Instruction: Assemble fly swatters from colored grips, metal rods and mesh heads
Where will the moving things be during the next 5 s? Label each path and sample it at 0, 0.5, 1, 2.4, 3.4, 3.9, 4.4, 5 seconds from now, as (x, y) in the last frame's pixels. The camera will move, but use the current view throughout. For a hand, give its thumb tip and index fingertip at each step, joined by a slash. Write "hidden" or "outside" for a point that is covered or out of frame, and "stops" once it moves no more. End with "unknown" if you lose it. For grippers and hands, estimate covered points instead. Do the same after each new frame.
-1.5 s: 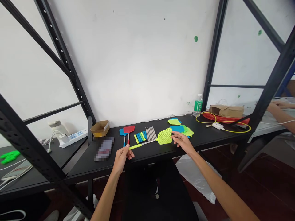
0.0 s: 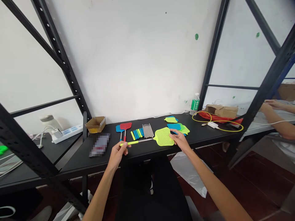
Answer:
left hand: (127, 143)/(129, 147) (126, 142)/(127, 151) (125, 141)/(126, 150) (127, 143)/(129, 148) (129, 144)/(131, 148) (126, 142)/(127, 151) (126, 142)/(125, 152) (129, 145)/(131, 150)
right hand: (170, 134)/(169, 130) (171, 134)/(168, 131) (170, 134)/(166, 133) (170, 135)/(168, 140) (170, 136)/(168, 141) (171, 134)/(168, 129) (170, 134)/(167, 136) (171, 136)/(170, 139)

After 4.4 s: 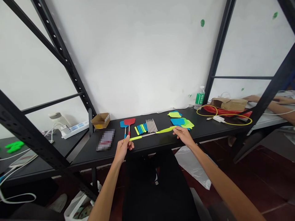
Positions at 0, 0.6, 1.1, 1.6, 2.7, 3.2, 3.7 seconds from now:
yellow-green fly swatter: (152, 134) (152, 135) (154, 135) (153, 134) (155, 137) (145, 128) (125, 129)
left hand: (130, 137)/(129, 146) (133, 140)/(135, 144) (135, 139)/(136, 147) (133, 138)/(135, 147) (139, 143)/(139, 150) (126, 138)/(131, 136) (120, 138)/(123, 135)
right hand: (174, 129)/(171, 130) (174, 130)/(173, 134) (176, 127)/(172, 124) (175, 128)/(172, 127) (175, 129)/(171, 129) (174, 127)/(169, 130) (173, 128)/(169, 130)

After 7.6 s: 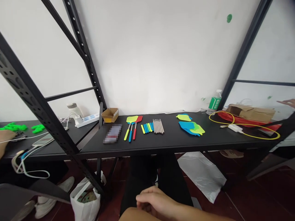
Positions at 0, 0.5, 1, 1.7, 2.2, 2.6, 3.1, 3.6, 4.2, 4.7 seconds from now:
metal rod: (162, 126) (162, 126) (162, 126) (162, 126) (162, 126) (175, 117) (182, 119) (189, 119) (192, 118) (185, 125)
blue grip: (151, 127) (151, 127) (151, 127) (151, 127) (151, 127) (151, 127) (151, 127) (151, 127) (159, 130) (162, 137)
right hand: (134, 203)/(138, 209) (149, 184)/(150, 197) (186, 123)/(185, 124) (161, 127)/(165, 128) (163, 128)/(165, 129) (172, 119)/(172, 123) (175, 121)/(180, 131) (180, 122)/(182, 131) (182, 121)/(181, 130) (180, 122)/(175, 128)

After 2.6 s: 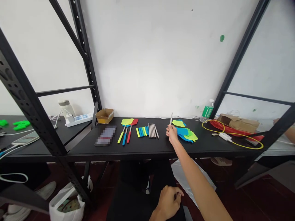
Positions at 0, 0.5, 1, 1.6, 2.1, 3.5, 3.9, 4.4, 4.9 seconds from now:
metal rod: (171, 122) (178, 124) (186, 125) (189, 123) (182, 130) (176, 132) (173, 131) (172, 129) (165, 120)
blue grip: (146, 131) (146, 131) (146, 131) (154, 134) (157, 141) (159, 137) (157, 137) (157, 137) (153, 133)
left hand: (179, 194)/(185, 197) (160, 144)/(160, 144) (150, 131)/(144, 133) (151, 136)/(149, 141) (152, 143)/(152, 140) (164, 137)/(163, 137) (162, 135)/(161, 136) (162, 137)/(161, 136) (158, 131)/(157, 136)
right hand: (168, 124)/(167, 127) (171, 126)/(174, 136) (175, 127)/(177, 136) (177, 126)/(175, 135) (176, 127)/(170, 133) (168, 130)/(166, 132) (174, 128)/(171, 128) (169, 131)/(165, 130) (168, 131)/(164, 131)

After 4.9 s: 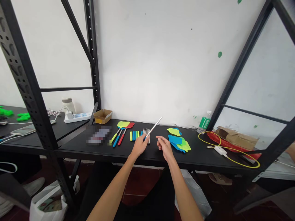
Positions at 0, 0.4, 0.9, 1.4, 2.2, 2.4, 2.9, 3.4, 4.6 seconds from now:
metal rod: (155, 125) (141, 120) (137, 119) (137, 126) (140, 125) (142, 126) (143, 126) (144, 126) (146, 127)
blue grip: (145, 138) (139, 136) (137, 136) (137, 136) (138, 136) (139, 136) (139, 136) stops
blue mesh swatter head: (176, 139) (176, 139) (176, 139) (176, 139) (176, 139) (176, 139) (174, 138) (176, 126) (151, 106)
left hand: (149, 136)/(148, 142) (145, 133)/(140, 140) (143, 133)/(138, 139) (143, 133)/(139, 139) (144, 134)/(140, 139) (144, 134)/(140, 140) (144, 134)/(139, 140) stops
right hand: (159, 138)/(156, 137) (159, 138)/(156, 138) (158, 138)/(156, 139) (158, 138)/(156, 139) (163, 136)/(162, 136) (174, 134)/(174, 134) (168, 139)/(177, 131) (170, 128)/(180, 121) (144, 111)/(156, 102)

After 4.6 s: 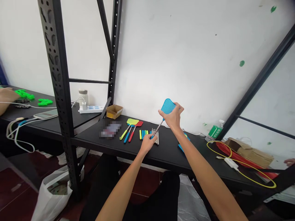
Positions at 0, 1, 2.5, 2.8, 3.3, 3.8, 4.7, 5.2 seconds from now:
metal rod: (159, 127) (159, 126) (159, 127) (158, 127) (160, 127) (165, 132) (167, 139) (167, 140)
blue grip: (152, 137) (152, 137) (152, 137) (152, 138) (153, 138) (153, 139) (157, 142) hidden
blue mesh swatter head: (168, 107) (168, 108) (169, 110) (169, 109) (174, 111) (187, 122) (189, 135) (189, 135)
left hand: (158, 136)/(151, 141) (158, 135)/(151, 141) (157, 133)/(155, 141) (157, 133)/(157, 141) (156, 133)/(158, 139) (160, 138)/(159, 138) (161, 143)/(160, 142) (160, 141)/(160, 147)
right hand: (160, 111)/(173, 104) (160, 111)/(173, 103) (167, 116)/(180, 109) (167, 127)/(166, 123) (167, 135)/(163, 137) (172, 135)/(171, 132) (176, 134)/(171, 134) (176, 134)/(170, 136)

